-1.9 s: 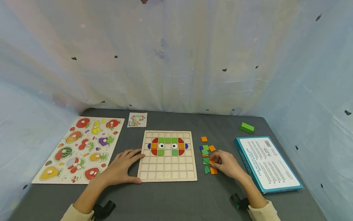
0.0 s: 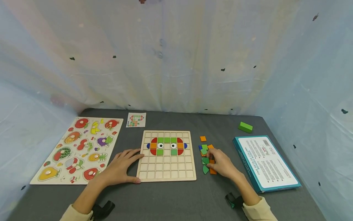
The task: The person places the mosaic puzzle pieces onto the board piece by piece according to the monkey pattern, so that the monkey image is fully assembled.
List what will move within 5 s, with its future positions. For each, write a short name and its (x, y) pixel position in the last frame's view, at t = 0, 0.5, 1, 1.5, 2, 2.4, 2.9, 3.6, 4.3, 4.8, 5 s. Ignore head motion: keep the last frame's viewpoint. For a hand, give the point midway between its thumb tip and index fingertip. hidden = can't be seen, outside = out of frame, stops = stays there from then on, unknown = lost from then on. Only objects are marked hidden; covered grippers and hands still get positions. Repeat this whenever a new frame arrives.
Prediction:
orange square tile: (212, 161) (214, 161) (174, 158) (159, 159) stops
orange square tile: (213, 171) (213, 171) (213, 171) (213, 171) (213, 171) (213, 171) (213, 173) (169, 157) (167, 159) stops
right hand: (204, 163) (208, 164) (170, 158) (155, 157) (154, 174) (172, 172) (209, 175) (166, 155) (164, 171) (202, 146) (207, 149)

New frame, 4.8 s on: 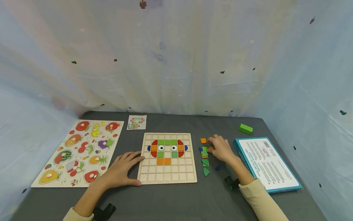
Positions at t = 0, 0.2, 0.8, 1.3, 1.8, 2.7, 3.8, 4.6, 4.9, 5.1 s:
orange square tile: (211, 149) (213, 149) (169, 169) stops
orange square tile: (204, 141) (204, 141) (204, 141) (204, 141) (204, 141) (203, 140) (167, 176) stops
right hand: (203, 148) (208, 151) (167, 168) (166, 168) (164, 187) (197, 141) (169, 178) (160, 208) (163, 203) (179, 174)

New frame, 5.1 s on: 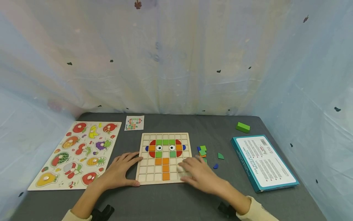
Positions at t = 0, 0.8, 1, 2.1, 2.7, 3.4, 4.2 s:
green square tile: (202, 153) (208, 154) (209, 153) hidden (203, 150) (158, 166) (158, 169)
green quarter-circle tile: (205, 160) (205, 160) (205, 160) (212, 158) stops
right hand: (177, 174) (201, 163) (204, 160) (208, 160) (198, 151) (154, 166) (169, 168)

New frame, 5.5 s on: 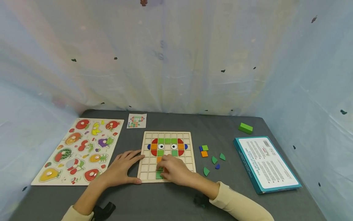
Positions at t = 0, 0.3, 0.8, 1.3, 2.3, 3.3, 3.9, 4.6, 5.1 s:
lime green square tile: (205, 148) (205, 148) (205, 148) (205, 147) (205, 148) (152, 166) stops
right hand: (156, 174) (155, 183) (167, 175) (201, 155) (201, 150) (148, 165) (148, 176) (148, 184) (176, 166)

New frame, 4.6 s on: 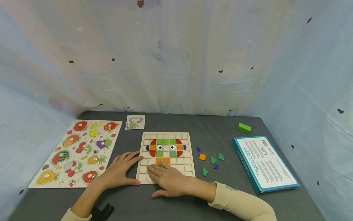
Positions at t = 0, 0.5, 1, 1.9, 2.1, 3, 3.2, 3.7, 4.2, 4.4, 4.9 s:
green quarter-circle tile: (221, 157) (221, 157) (221, 156) (175, 167) stops
green quarter-circle tile: (213, 160) (213, 160) (213, 160) (213, 160) (213, 160) (213, 160) (213, 160) (213, 159) (213, 159) (196, 155) (153, 158)
right hand: (146, 186) (174, 166) (217, 157) (171, 166) (170, 166) (169, 184) (176, 176) (208, 159) (206, 160) (192, 155) (151, 158)

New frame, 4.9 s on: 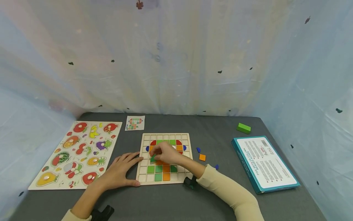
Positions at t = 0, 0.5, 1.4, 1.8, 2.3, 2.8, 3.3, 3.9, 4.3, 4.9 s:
orange square tile: (202, 158) (202, 158) (202, 158) (202, 158) (202, 158) (202, 158) (202, 158) (202, 157) (197, 158) (153, 178)
right hand: (151, 159) (149, 159) (149, 174) (167, 168) (202, 171) (202, 173) (197, 173) (198, 160) (191, 159) (149, 176)

